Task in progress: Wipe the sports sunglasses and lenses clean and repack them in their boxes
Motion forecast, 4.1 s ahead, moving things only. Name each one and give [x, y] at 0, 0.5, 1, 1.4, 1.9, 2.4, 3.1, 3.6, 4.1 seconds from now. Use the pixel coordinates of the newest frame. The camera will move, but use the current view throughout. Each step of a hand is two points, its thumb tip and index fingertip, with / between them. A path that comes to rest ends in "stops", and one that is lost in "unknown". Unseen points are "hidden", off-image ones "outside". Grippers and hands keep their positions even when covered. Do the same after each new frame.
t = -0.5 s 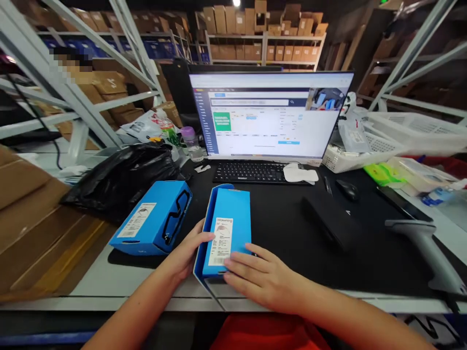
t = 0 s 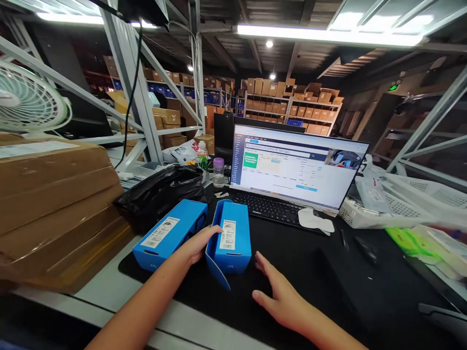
blue cardboard box with open flap: [231, 236] [218, 238] stops
black zippered glasses case: [347, 282] [347, 282] [337, 274] [278, 242] [277, 253] [273, 248] [295, 245] [268, 240] [272, 249]
left hand: [226, 229]/[226, 226] [264, 319]/[275, 298] [298, 304]/[295, 284] [288, 262]/[278, 245] [269, 242]/[279, 248] [265, 237]/[276, 243] [297, 274]/[284, 227] [277, 245]/[268, 231] [277, 262]/[280, 241]
right hand: [257, 292]/[257, 252] [266, 287]/[257, 267] [334, 279]/[342, 251] [285, 276]/[292, 243] [287, 286]/[278, 255] [281, 286]/[289, 315] [299, 205]/[306, 226] [294, 248]/[281, 245] [285, 256]/[285, 235]

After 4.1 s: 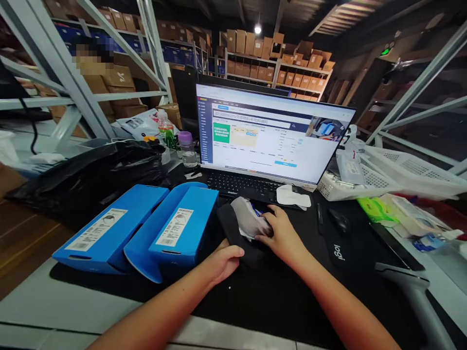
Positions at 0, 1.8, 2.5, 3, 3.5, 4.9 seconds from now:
black zippered glasses case: [242, 236] [248, 230] [251, 234] [250, 237] [251, 238] [234, 221]
grey drawstring pouch: [250, 219] [284, 225] [284, 225] [284, 225] [284, 225] [278, 225]
thin white lens sleeve: hidden [249, 229] [308, 193] [297, 214] stops
left hand: [245, 251]/[252, 226] [240, 252]/[248, 234] [236, 258]/[246, 242] [239, 264]/[249, 249] [241, 267]/[249, 245] [252, 264]/[263, 246]
right hand: [258, 240]/[259, 218] [273, 253]/[257, 251] [276, 221]/[273, 216] [309, 215]/[297, 206] [295, 230]/[283, 221] [293, 237]/[288, 227]

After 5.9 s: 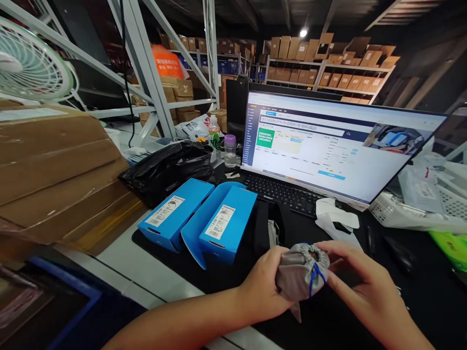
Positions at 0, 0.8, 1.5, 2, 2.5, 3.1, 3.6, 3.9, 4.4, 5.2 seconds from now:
grey drawstring pouch: [301, 273] [302, 279] [307, 278] [303, 288] [299, 291] [314, 271] [315, 257] [308, 251] [308, 259] [310, 278]
thin white lens sleeve: hidden hidden hidden hidden hidden hidden hidden [371, 276] [369, 266] [356, 283]
yellow sunglasses lens: hidden hidden [300, 266] [295, 277] [305, 295] [334, 285] [355, 277] [367, 273] [364, 264] [342, 281]
left hand: [300, 295]/[295, 259] [298, 289]/[309, 280] [286, 273]/[292, 282] [298, 289]/[297, 260] [302, 295]/[304, 266] [307, 310]/[291, 237] [296, 252]/[283, 241] [283, 239]/[276, 242] [280, 259]/[271, 267] [308, 288]/[315, 260]
right hand: [325, 271]/[319, 252] [319, 288]/[308, 287] [330, 277]/[329, 281] [328, 288]/[333, 296] [325, 302]/[316, 278] [337, 268]/[327, 261] [346, 278]/[341, 267] [364, 277]/[354, 268] [372, 273]/[358, 256] [364, 283]/[353, 271]

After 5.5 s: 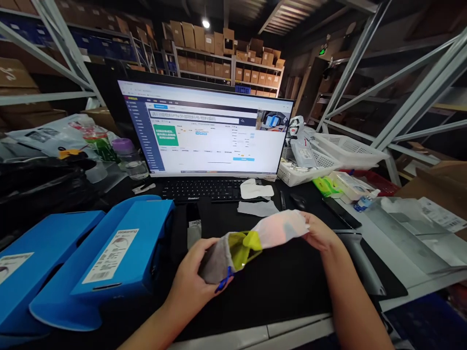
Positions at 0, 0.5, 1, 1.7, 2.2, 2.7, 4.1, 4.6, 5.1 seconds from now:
grey drawstring pouch: [217, 262] [198, 259] [222, 268] [257, 264] [244, 276] [225, 279] stops
thin white lens sleeve: [281, 227] [260, 236] [234, 230] stops
yellow sunglasses lens: [243, 248] [227, 242] [250, 261] [292, 252] [287, 301] [245, 244] [211, 203] [211, 200] [219, 227]
white cleaning cloth: [256, 190] [256, 190] [256, 190] [256, 190] [256, 190] [256, 190] [252, 188] [279, 175] [229, 220]
left hand: [227, 269]/[219, 244] [207, 261]/[199, 236] [219, 276]/[225, 247] [223, 275]/[237, 264] [213, 265]/[220, 258] [229, 277]/[223, 232] [199, 206]/[202, 196] [195, 206]/[200, 193] [208, 228]/[218, 209]
right hand: [290, 226]/[286, 216] [271, 244]/[264, 236] [256, 285]/[245, 234] [299, 269]/[283, 232] [317, 299]/[282, 260] [264, 259]/[258, 219] [242, 195]/[243, 189] [283, 172]/[281, 171] [235, 228]/[222, 229]

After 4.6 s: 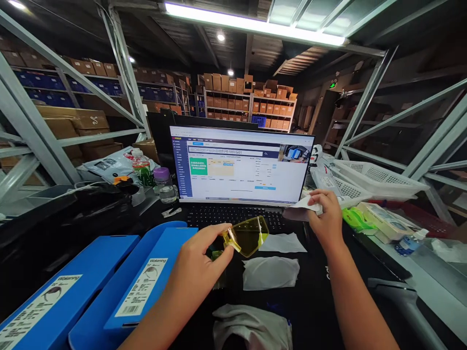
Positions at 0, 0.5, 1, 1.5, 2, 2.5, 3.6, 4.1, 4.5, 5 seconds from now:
yellow sunglasses lens: [242, 236] [251, 268] [253, 273] [245, 270] [251, 271] [252, 271] [240, 225] [254, 239] [253, 239] [251, 234]
white cleaning cloth: [305, 207] [258, 258] [255, 272] [261, 267] [265, 277] [264, 282] [260, 235] [265, 242] [266, 245] [257, 252]
left hand: [228, 242]/[232, 227] [239, 266]/[248, 245] [239, 272]/[251, 247] [236, 266]/[247, 243] [246, 269]/[252, 253] [249, 273]/[254, 264] [227, 237]/[225, 223] [246, 250]/[250, 232] [242, 250]/[244, 238] [244, 248]/[240, 237]
right hand: [311, 206]/[310, 206] [268, 271]/[256, 272] [266, 252]/[252, 256] [270, 262]/[249, 255] [272, 270]/[282, 269] [270, 276]/[279, 270] [255, 242]/[265, 243] [271, 228]/[272, 228] [263, 237]/[276, 246] [254, 249]/[275, 263]

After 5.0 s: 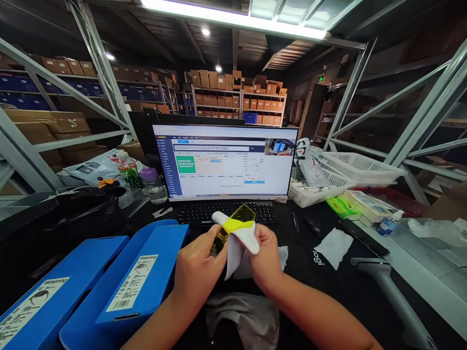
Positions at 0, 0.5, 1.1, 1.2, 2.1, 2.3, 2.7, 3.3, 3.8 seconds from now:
yellow sunglasses lens: [235, 225] [234, 271] [232, 270] [229, 265] [224, 215] [213, 222] [229, 222] [238, 226] [237, 250]
white cleaning cloth: [241, 240] [251, 270] [254, 276] [240, 278] [237, 241] [228, 263] [235, 252] [241, 245] [256, 235]
left hand: [229, 237]/[225, 228] [223, 269]/[229, 265] [221, 267]/[230, 262] [223, 270]/[230, 265] [224, 234]/[225, 227] [228, 237]/[225, 231] [224, 244]/[223, 244] [231, 252]/[233, 252] [223, 264]/[231, 265]
right hand: [237, 237]/[259, 249] [254, 263]/[266, 260] [259, 271]/[267, 265] [250, 270]/[260, 268] [249, 254]/[253, 264] [235, 262]/[241, 280] [239, 253]/[255, 266] [237, 252]/[255, 261] [256, 235]/[276, 230]

